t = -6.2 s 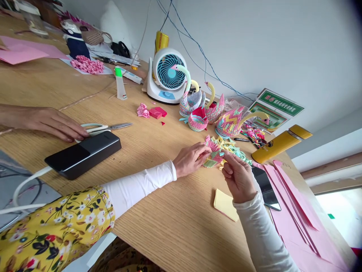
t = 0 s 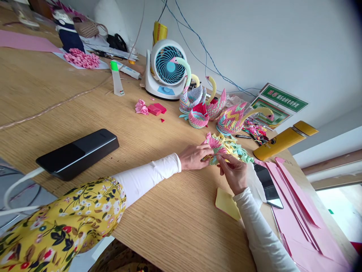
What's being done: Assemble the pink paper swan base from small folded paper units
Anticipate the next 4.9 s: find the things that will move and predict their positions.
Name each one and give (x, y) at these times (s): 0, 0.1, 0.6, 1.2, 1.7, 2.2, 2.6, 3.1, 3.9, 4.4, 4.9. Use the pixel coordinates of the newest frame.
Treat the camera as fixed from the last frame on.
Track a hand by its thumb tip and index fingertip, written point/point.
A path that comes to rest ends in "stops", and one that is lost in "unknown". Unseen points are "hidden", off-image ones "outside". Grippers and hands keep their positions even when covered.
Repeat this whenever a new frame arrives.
light teal folded paper unit: hidden hidden hidden hidden hidden hidden hidden (202, 154) (204, 157) (207, 176) (207, 178)
left hand: (209, 159)/(213, 156) (209, 159)/(213, 156) (209, 159)/(212, 156) (209, 159)/(213, 156) (207, 161)/(213, 155) (207, 161)/(213, 154) (208, 161)/(214, 154) (205, 131)/(216, 140) (202, 145)/(214, 148) (207, 167)/(213, 162) (207, 168)/(214, 165)
right hand: (218, 158)/(216, 155) (218, 158)/(216, 156) (218, 158)/(216, 155) (216, 160)/(214, 156) (214, 160)/(212, 157) (213, 160)/(212, 157) (212, 160)/(211, 157) (216, 158)/(212, 152) (208, 163)/(204, 158) (216, 184)/(209, 177) (220, 184)/(213, 177)

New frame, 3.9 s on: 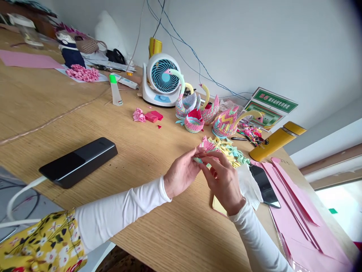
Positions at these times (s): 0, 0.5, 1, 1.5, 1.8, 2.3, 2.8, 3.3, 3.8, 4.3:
light teal folded paper unit: (198, 160) (201, 178) (202, 180) (207, 178) (210, 175) (208, 175) (209, 175) (209, 175) (209, 181) (213, 177)
left hand: (196, 149)/(207, 151) (201, 170)/(206, 164) (201, 171)/(208, 167) (198, 165)/(203, 165) (215, 178)/(213, 174) (210, 179)/(214, 177) (213, 181)/(212, 173) (213, 181)/(210, 172) (206, 181)/(217, 181) (209, 177)/(212, 178)
right hand: (202, 165)/(199, 161) (210, 185)/(203, 179) (214, 185)/(207, 179) (217, 184)/(211, 179) (218, 182)/(215, 178) (217, 179)/(214, 178) (217, 177)/(215, 175) (216, 177)/(215, 174) (214, 179)/(213, 177) (216, 178)/(216, 177)

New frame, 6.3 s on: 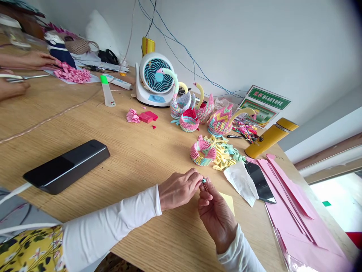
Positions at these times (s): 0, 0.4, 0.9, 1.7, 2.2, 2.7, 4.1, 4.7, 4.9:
light teal folded paper unit: (204, 181) (215, 167) (209, 154) (205, 155) (209, 151) (208, 151) hidden hidden hidden
left hand: (200, 184)/(201, 183) (197, 169)/(197, 164) (199, 162)/(197, 154) (200, 160)/(199, 161) (201, 159)/(201, 159) (202, 159)/(201, 159) (199, 161)/(197, 153) (203, 160)/(197, 141) (203, 160)/(198, 141)
right hand: (206, 181)/(205, 178) (217, 167)/(216, 164) (209, 155)/(208, 152) (206, 155)/(205, 154) (211, 152)/(210, 151) (208, 153)/(208, 150) (205, 156)/(205, 154) (206, 156)/(206, 154) (208, 156)/(208, 154)

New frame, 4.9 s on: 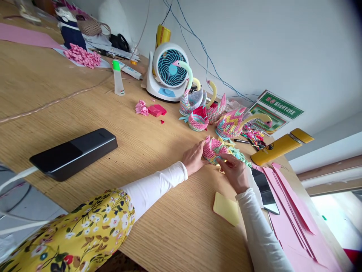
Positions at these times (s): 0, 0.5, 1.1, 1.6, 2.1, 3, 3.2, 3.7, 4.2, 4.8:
left hand: (210, 161)/(207, 141) (210, 161)/(207, 146) (210, 161)/(208, 145) (211, 159)/(208, 148) (206, 151)/(206, 152) (209, 150)/(206, 153) (210, 151)/(207, 152) (214, 154)/(208, 152) (218, 158)/(207, 152) (218, 159)/(208, 150)
right hand: (217, 158)/(216, 156) (216, 159)/(216, 155) (216, 159)/(214, 155) (218, 160)/(217, 156) (223, 162)/(220, 157) (223, 162)/(220, 157) stops

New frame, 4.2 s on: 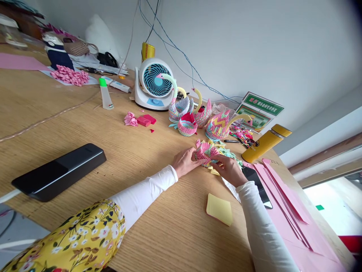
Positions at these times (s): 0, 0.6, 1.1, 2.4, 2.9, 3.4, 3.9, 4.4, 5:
pale green folded paper unit: hidden hidden hidden (192, 168) (199, 179) (205, 177) (207, 175) (206, 177) (213, 176)
left hand: (207, 160)/(197, 156) (207, 161)/(198, 154) (206, 162)/(197, 154) (186, 146)/(204, 153) (198, 161)/(211, 171) (211, 182)/(207, 172) (211, 178)/(210, 174) (213, 180)/(211, 175) (209, 179)/(211, 178)
right hand: (212, 164)/(208, 160) (210, 164)/(207, 161) (211, 164)/(209, 160) (198, 172)/(192, 165) (203, 181)/(198, 178) (210, 176)/(206, 180) (211, 177)/(208, 173) (210, 177)/(209, 174) (215, 176)/(217, 175)

